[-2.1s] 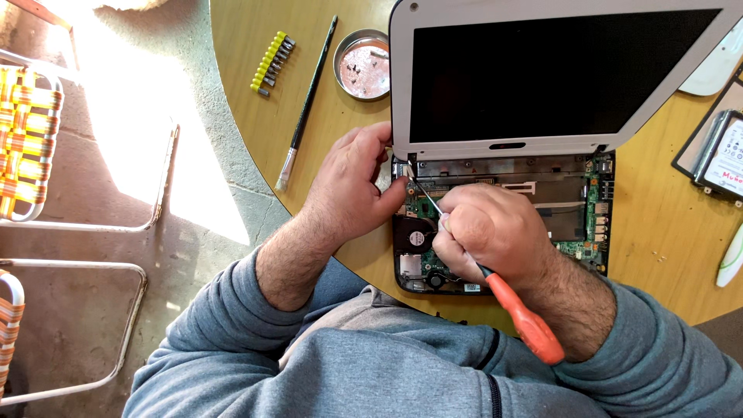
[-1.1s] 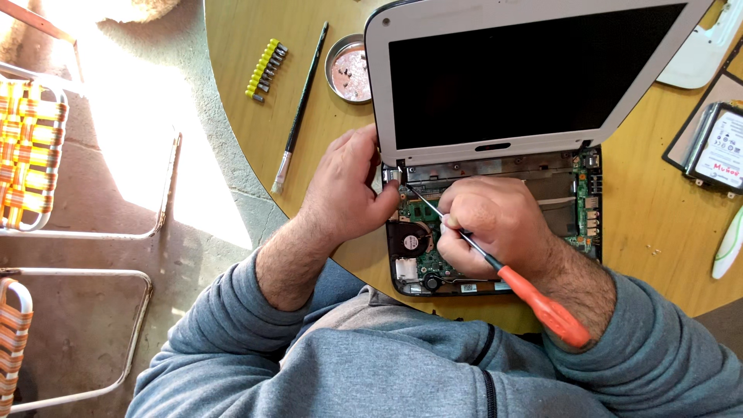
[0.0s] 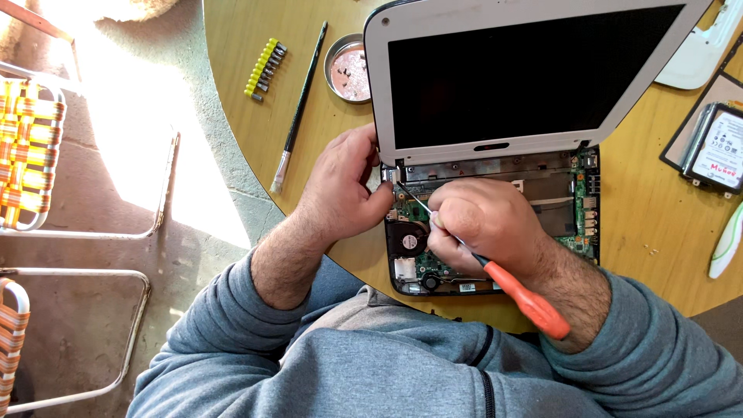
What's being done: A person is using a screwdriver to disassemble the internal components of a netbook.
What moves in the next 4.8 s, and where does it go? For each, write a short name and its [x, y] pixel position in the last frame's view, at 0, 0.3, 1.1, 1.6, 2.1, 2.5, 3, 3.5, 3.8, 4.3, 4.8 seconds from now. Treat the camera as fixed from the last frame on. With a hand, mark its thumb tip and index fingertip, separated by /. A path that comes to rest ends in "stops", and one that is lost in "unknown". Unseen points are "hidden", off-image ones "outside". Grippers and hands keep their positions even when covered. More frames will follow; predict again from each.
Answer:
orange-handled screwdriver: [486, 265] [493, 276] [534, 269] [602, 263] [697, 287] [733, 374] [691, 410] [596, 370] [580, 385] [561, 354] [663, 363]
left hand: [389, 185]/[383, 153] [399, 186]/[381, 155] [399, 163]/[387, 135] [375, 208]/[369, 194] [388, 221]/[380, 195] [382, 214]/[378, 193] [379, 209]/[373, 197] outside/[548, 373] outside/[551, 410] [551, 386]/[553, 371] [460, 317]/[455, 249]
right hand: [437, 211]/[454, 230] [443, 212]/[454, 230] [461, 204]/[475, 221] [517, 193]/[537, 205] [704, 248]/[596, 207] [626, 311]/[650, 246] [655, 345]/[648, 318] [585, 295]/[612, 273] [607, 317]/[587, 287] [542, 390]/[560, 330] [631, 397]/[625, 392]

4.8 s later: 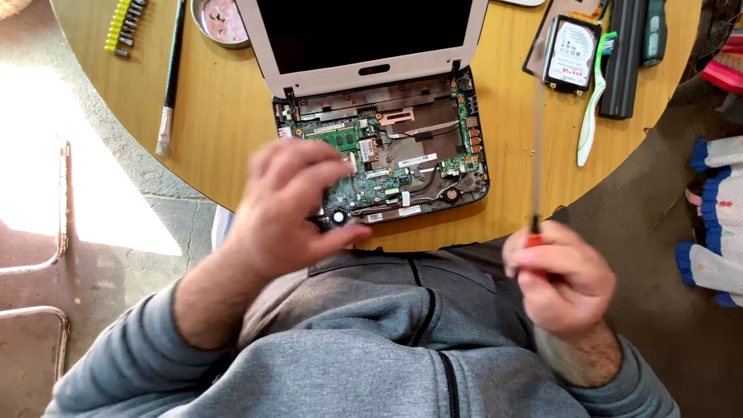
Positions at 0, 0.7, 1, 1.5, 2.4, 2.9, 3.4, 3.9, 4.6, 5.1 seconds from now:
orange-handled screwdriver: [535, 228] [546, 187] [455, 141] [439, 137] [423, 142] [434, 134] [413, 134] [412, 133] [416, 128] [416, 125]
left hand: [369, 232]/[351, 167] [336, 228]/[321, 174] [336, 217]/[318, 174] [338, 215]/[318, 173] [341, 221]/[319, 172] [397, 161]/[426, 136] [418, 168]/[412, 143] [411, 174]/[400, 147] [389, 134]/[428, 150] [407, 153]/[421, 148]
right hand: [518, 264]/[512, 260] [581, 204]/[599, 188] [484, 180]/[554, 112] [466, 166]/[524, 114] [481, 170]/[474, 138] [475, 123]/[454, 135] [432, 133]/[431, 110] [422, 135]/[451, 65] [446, 113]/[447, 64] [435, 115]/[454, 33]

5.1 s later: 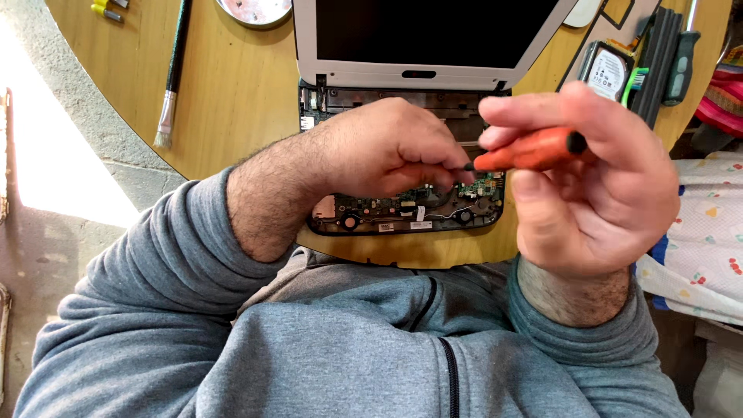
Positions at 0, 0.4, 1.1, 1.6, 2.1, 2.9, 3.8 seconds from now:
orange-handled screwdriver: [482, 164] [476, 150] [464, 130] [445, 120] [438, 109] [433, 115] [571, 297]
left hand: [453, 182]/[470, 180] [455, 177]/[456, 175] [454, 165]/[445, 157] [456, 154]/[454, 151] [456, 143]/[449, 145] [454, 146]/[442, 143] [421, 272]/[424, 226]
right hand: [522, 168]/[572, 88] [477, 169]/[474, 149] [422, 179]/[429, 169] [571, 179]/[565, 175] [555, 186]/[556, 176] [557, 184]/[558, 184] [545, 312]/[536, 291]

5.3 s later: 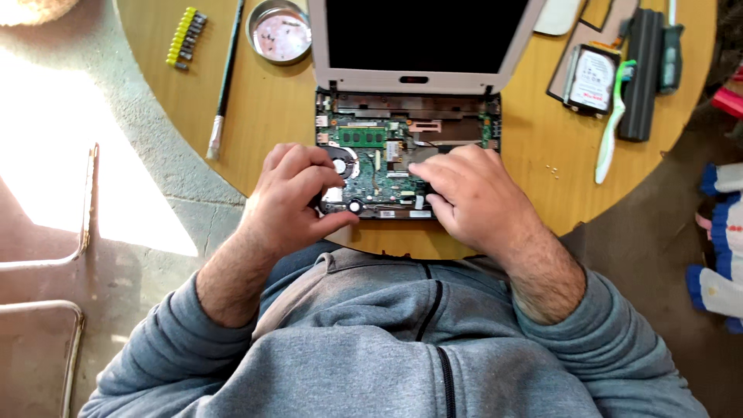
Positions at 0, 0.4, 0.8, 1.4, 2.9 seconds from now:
green motherboard with fan: [371, 163] [368, 159] [369, 157] [368, 154] [378, 145]
right hand: [429, 197]/[419, 170] [425, 192]/[412, 175] [418, 192]/[413, 167] [424, 187]/[408, 163] [426, 184]/[427, 140]

